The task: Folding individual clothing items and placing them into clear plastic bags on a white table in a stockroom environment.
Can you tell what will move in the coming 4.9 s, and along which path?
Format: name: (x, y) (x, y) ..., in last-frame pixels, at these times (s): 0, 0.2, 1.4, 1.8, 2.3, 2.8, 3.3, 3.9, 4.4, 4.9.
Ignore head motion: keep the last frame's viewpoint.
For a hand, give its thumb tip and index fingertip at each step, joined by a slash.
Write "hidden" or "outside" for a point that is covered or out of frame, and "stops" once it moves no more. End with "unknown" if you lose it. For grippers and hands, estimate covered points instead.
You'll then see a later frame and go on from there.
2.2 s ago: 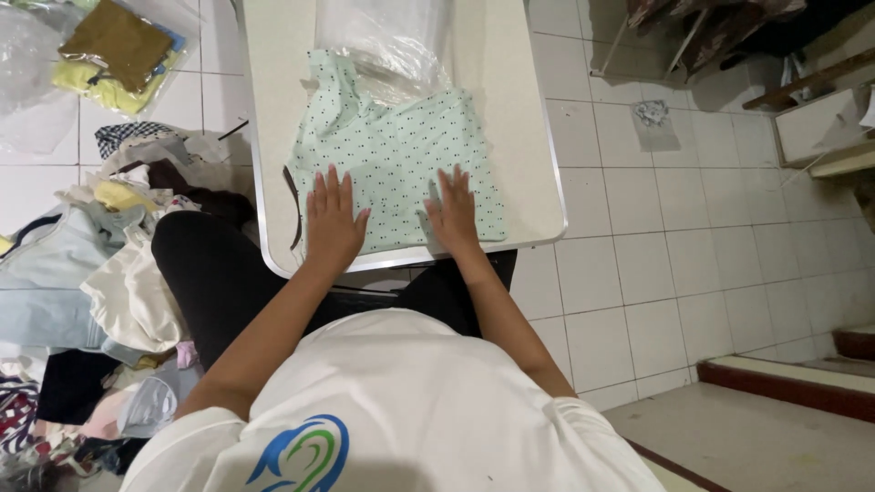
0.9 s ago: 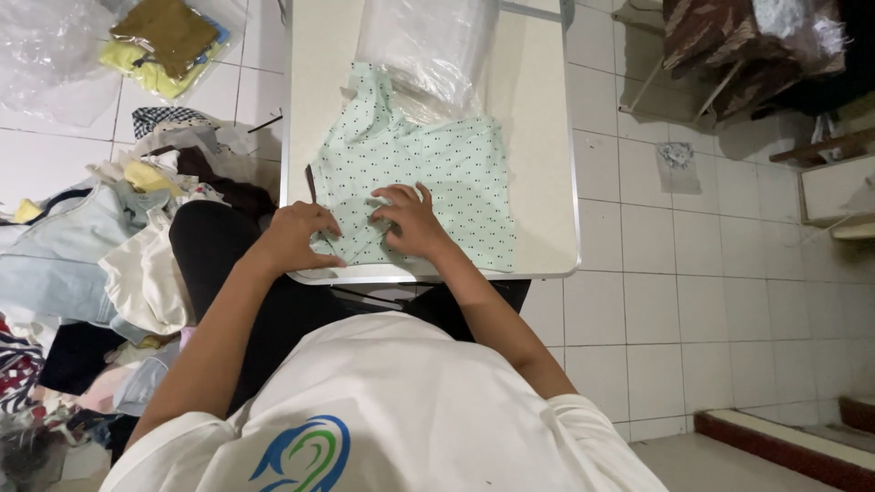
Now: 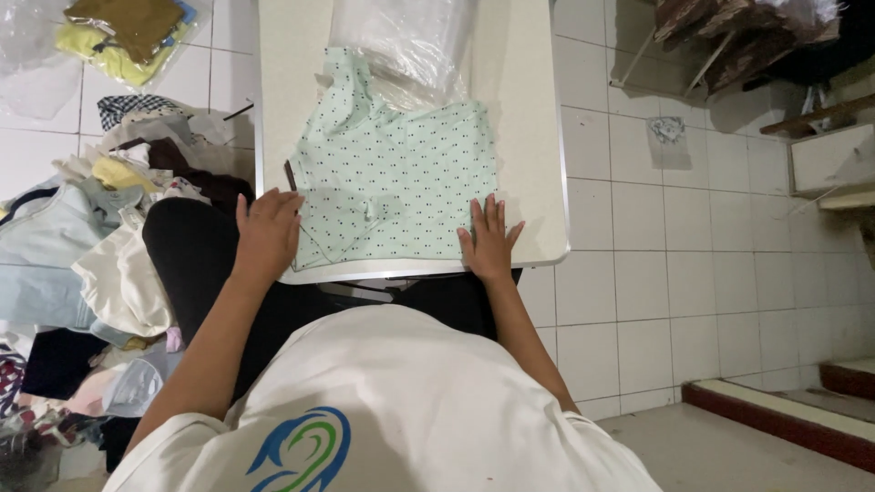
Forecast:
mint green dotted shirt: (394, 178) (394, 181) (392, 191) (393, 194) (403, 211) (402, 225) (401, 226) (395, 225) (401, 223) (402, 220)
left hand: (300, 218)/(303, 201) (307, 227)/(300, 224) (345, 260)/(324, 228) (361, 98)/(310, 70) (329, 144)/(329, 135) (325, 223)/(335, 212) (350, 185)/(352, 163) (334, 240)/(333, 207) (331, 242)/(325, 211) (320, 207)/(304, 178)
right hand: (459, 227)/(474, 200) (454, 223)/(466, 196) (452, 231)/(463, 203) (458, 150)/(434, 120) (503, 176)/(505, 165) (507, 216)/(502, 209) (434, 202)/(440, 178) (411, 225)/(409, 193) (374, 196)/(371, 191) (376, 223)/(389, 201)

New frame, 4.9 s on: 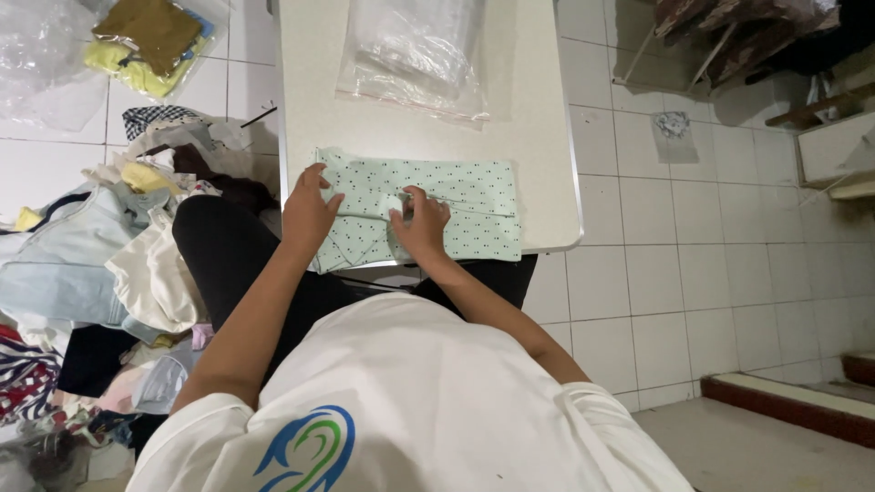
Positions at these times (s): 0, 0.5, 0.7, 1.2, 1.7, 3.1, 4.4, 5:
mint green dotted shirt: (417, 209) (412, 211) (413, 210) (445, 212) (416, 200) (414, 209) (404, 204) (511, 199)
left hand: (339, 197)/(323, 169) (383, 237)/(378, 201) (382, 237)/(378, 200) (349, 206)/(346, 182) (383, 175)/(380, 190) (396, 221)/(385, 188) (398, 215)/(388, 181) (386, 211)/(377, 189)
right hand: (392, 213)/(403, 191) (486, 210)/(518, 200) (495, 200)/(520, 204) (527, 202)/(547, 199) (395, 201)/(403, 179) (430, 207)/(468, 185) (400, 221)/(418, 182) (482, 178)/(483, 166)

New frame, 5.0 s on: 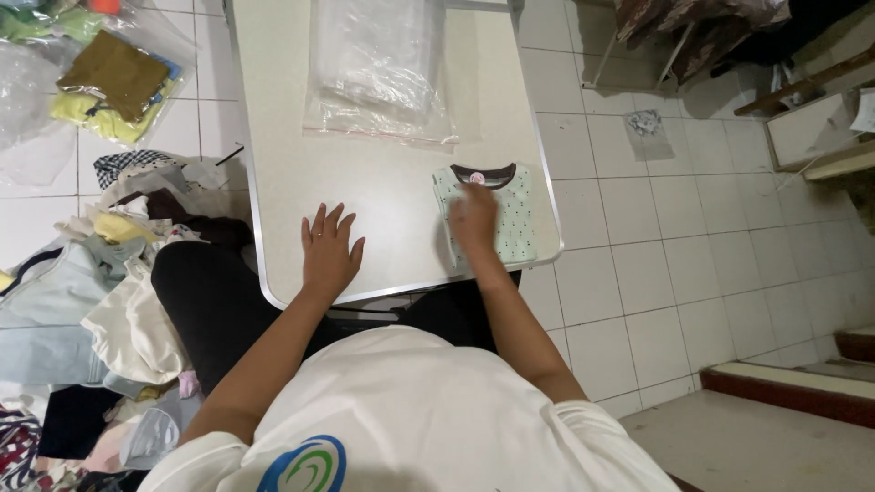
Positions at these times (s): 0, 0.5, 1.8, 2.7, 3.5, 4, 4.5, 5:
single clear plastic bag: hidden hidden hidden hidden (382, 60) (407, 95) (444, 189) (364, 246)
left hand: (364, 240)/(352, 218) (359, 237)/(352, 219) (373, 148)/(370, 132) (376, 90)/(371, 85) (390, 139)/(397, 98) (389, 151)/(394, 117) (367, 167)/(392, 175) (273, 215)/(291, 211)
right hand: (458, 198)/(458, 185) (390, 150)/(391, 120) (382, 173)/(380, 158) (400, 121)/(418, 103) (394, 111)/(406, 115) (417, 160)/(423, 185) (529, 226)/(530, 227) (439, 244)/(442, 237)

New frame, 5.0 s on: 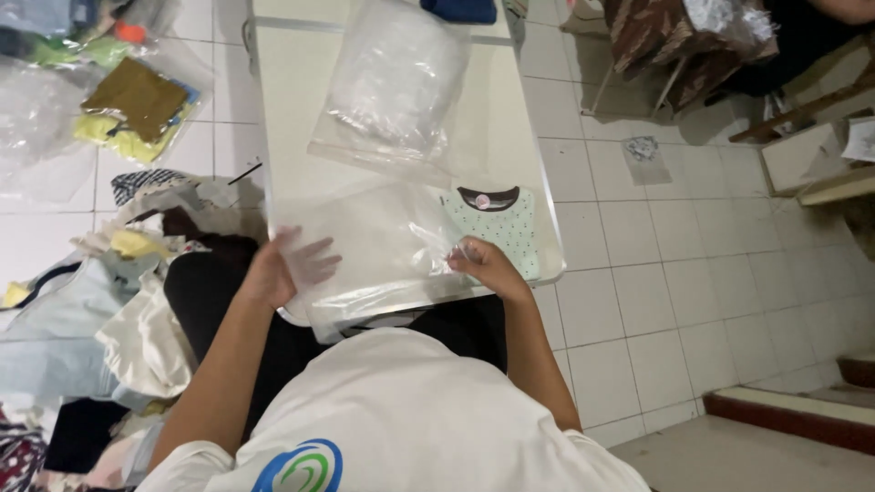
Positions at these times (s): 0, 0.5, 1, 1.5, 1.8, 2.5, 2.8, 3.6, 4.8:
single clear plastic bag: (376, 262) (360, 274) (388, 219) (344, 233) (345, 238) (356, 233) (357, 240) (361, 233) (353, 191)
left hand: (290, 231)/(307, 228) (313, 285)/(308, 260) (305, 198)/(286, 164) (401, 322)/(403, 268) (391, 300)/(396, 271) (369, 306)/(374, 295) (329, 260)/(334, 255) (360, 305)/(363, 278) (272, 221)/(270, 190)
right hand: (448, 262)/(451, 255) (431, 270)/(429, 265) (477, 255)/(477, 243) (397, 278)/(395, 278) (391, 278)/(396, 284) (396, 291)/(402, 296) (405, 272)/(416, 264) (448, 269)/(457, 247) (436, 198)/(434, 170)

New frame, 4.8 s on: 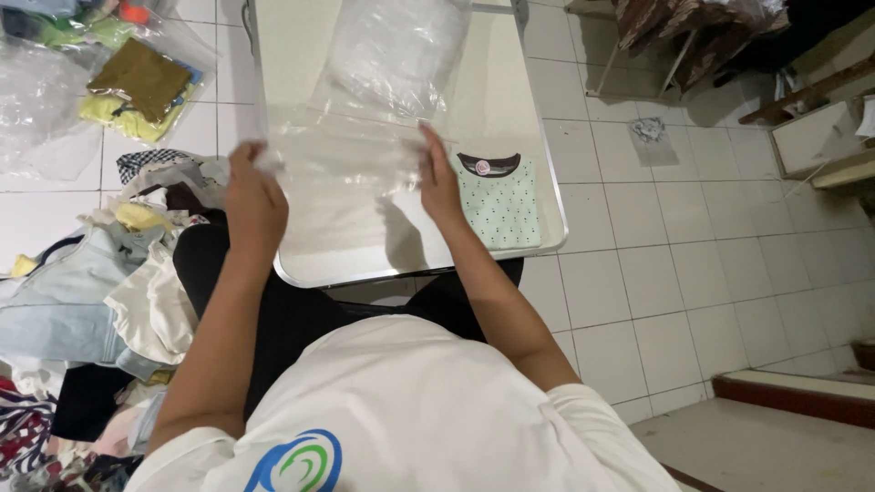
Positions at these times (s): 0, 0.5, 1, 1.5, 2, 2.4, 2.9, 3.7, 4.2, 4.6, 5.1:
mint green dotted shirt: (496, 202) (496, 202) (496, 202) (496, 202) (496, 202) (493, 207) (466, 253) (453, 255) (448, 253) (461, 253) (470, 252)
single clear plastic bag: (342, 150) (349, 106) (355, 154) (348, 155) (357, 163) (357, 163) (357, 163) (357, 163) (357, 163) (357, 163) (356, 153)
left hand: (260, 177)/(256, 145) (296, 194)/(292, 171) (343, 218)/(333, 210) (336, 204)/(338, 181) (336, 199)/(329, 172) (408, 221)/(402, 204) (439, 246)/(424, 243) (433, 257)/(419, 250) (446, 255)/(435, 248) (407, 241)/(401, 221) (371, 216)/(368, 210)
right hand: (425, 156)/(423, 127) (431, 160)/(421, 135) (358, 234)/(335, 215) (362, 237)/(347, 225) (404, 224)/(403, 198) (465, 239)/(465, 226) (436, 284)/(446, 250) (482, 246)/(503, 202) (439, 283)/(448, 262) (464, 257)/(471, 267) (475, 255)/(486, 271)

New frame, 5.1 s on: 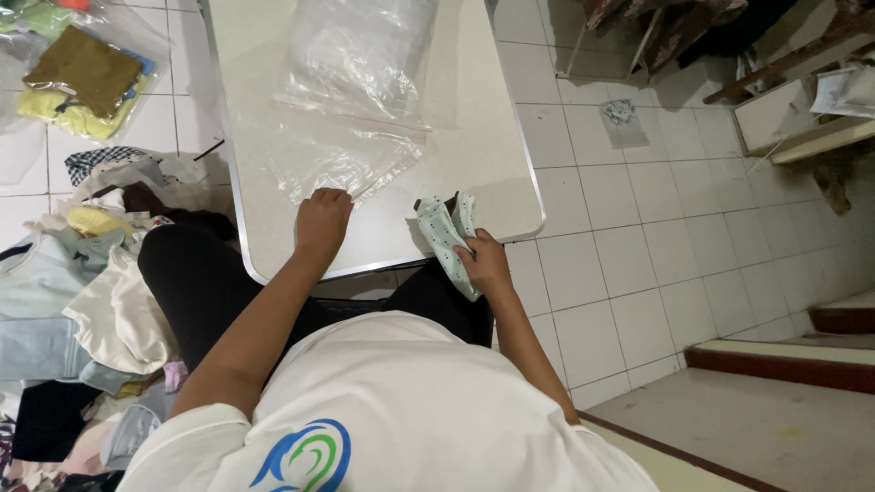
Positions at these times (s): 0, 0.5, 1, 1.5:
mint green dotted shirt: (451, 242) (442, 242) (442, 243) (393, 252)
single clear plastic bag: (328, 144) (329, 143) (332, 150) (339, 169)
left hand: (348, 208)/(344, 202) (350, 211)/(344, 199) (329, 209)/(331, 199) (356, 246)/(366, 242)
right hand: (456, 244)/(468, 260) (449, 245)/(465, 260) (449, 247)/(459, 260) (403, 259)/(403, 257)

